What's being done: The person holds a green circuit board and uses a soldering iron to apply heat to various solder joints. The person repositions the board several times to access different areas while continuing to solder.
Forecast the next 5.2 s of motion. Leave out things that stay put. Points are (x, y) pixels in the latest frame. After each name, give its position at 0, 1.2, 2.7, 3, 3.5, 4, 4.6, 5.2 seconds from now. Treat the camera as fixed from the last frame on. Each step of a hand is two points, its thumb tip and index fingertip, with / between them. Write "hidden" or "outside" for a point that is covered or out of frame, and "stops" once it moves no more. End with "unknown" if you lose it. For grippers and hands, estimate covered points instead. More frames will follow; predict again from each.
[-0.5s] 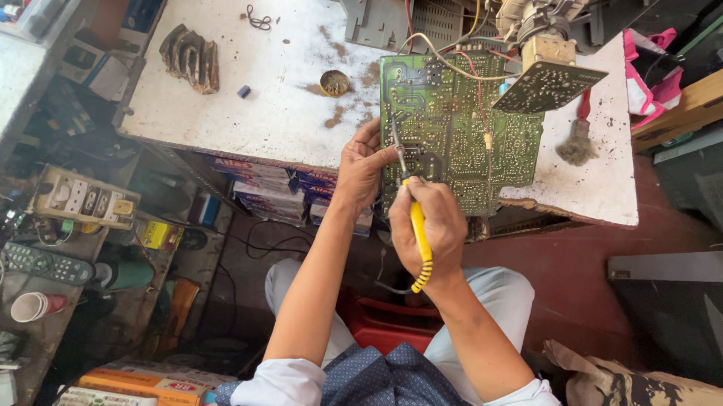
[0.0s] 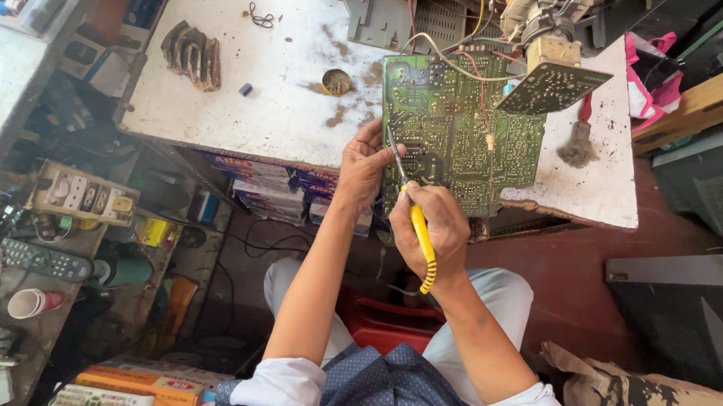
yellow soldering iron: (415, 209) (410, 208) (415, 210) (475, 219) (572, 253) (548, 277) (369, 237) hidden
large green circuit board: (460, 133) (459, 134) (458, 134) (458, 134) (454, 137) (452, 137) (436, 200) (436, 200)
left hand: (402, 150)/(394, 117) (401, 151)/(394, 116) (401, 151)/(393, 117) (400, 150)/(393, 117) (386, 135)/(384, 111) (379, 126)/(375, 109) (358, 247)/(357, 230) unknown
right hand: (404, 195)/(411, 186) (399, 196)/(407, 185) (405, 196)/(413, 187) (467, 204)/(470, 197) (597, 260)/(583, 249) (566, 281)/(560, 265) (358, 242)/(376, 205) (399, 256)/(400, 250)

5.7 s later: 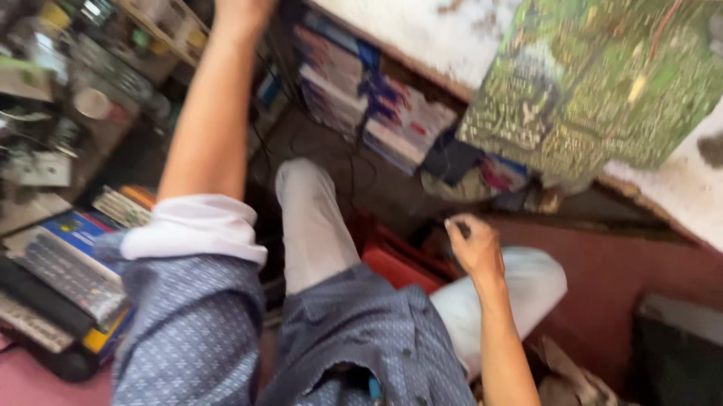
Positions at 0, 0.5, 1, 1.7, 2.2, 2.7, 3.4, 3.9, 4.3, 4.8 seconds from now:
grey cable: (455, 226) (444, 184) (400, 210) (409, 180) (400, 232) (418, 240) (448, 254) (471, 237) (430, 236) (313, 225)
right hand: (450, 221)/(453, 219) (417, 188)/(441, 173) (429, 183)/(419, 189) (417, 212)/(424, 188) (425, 258)/(422, 255) (310, 163)/(309, 155) (611, 308)/(599, 306) outside (492, 257)/(487, 258) (391, 206)/(394, 202)

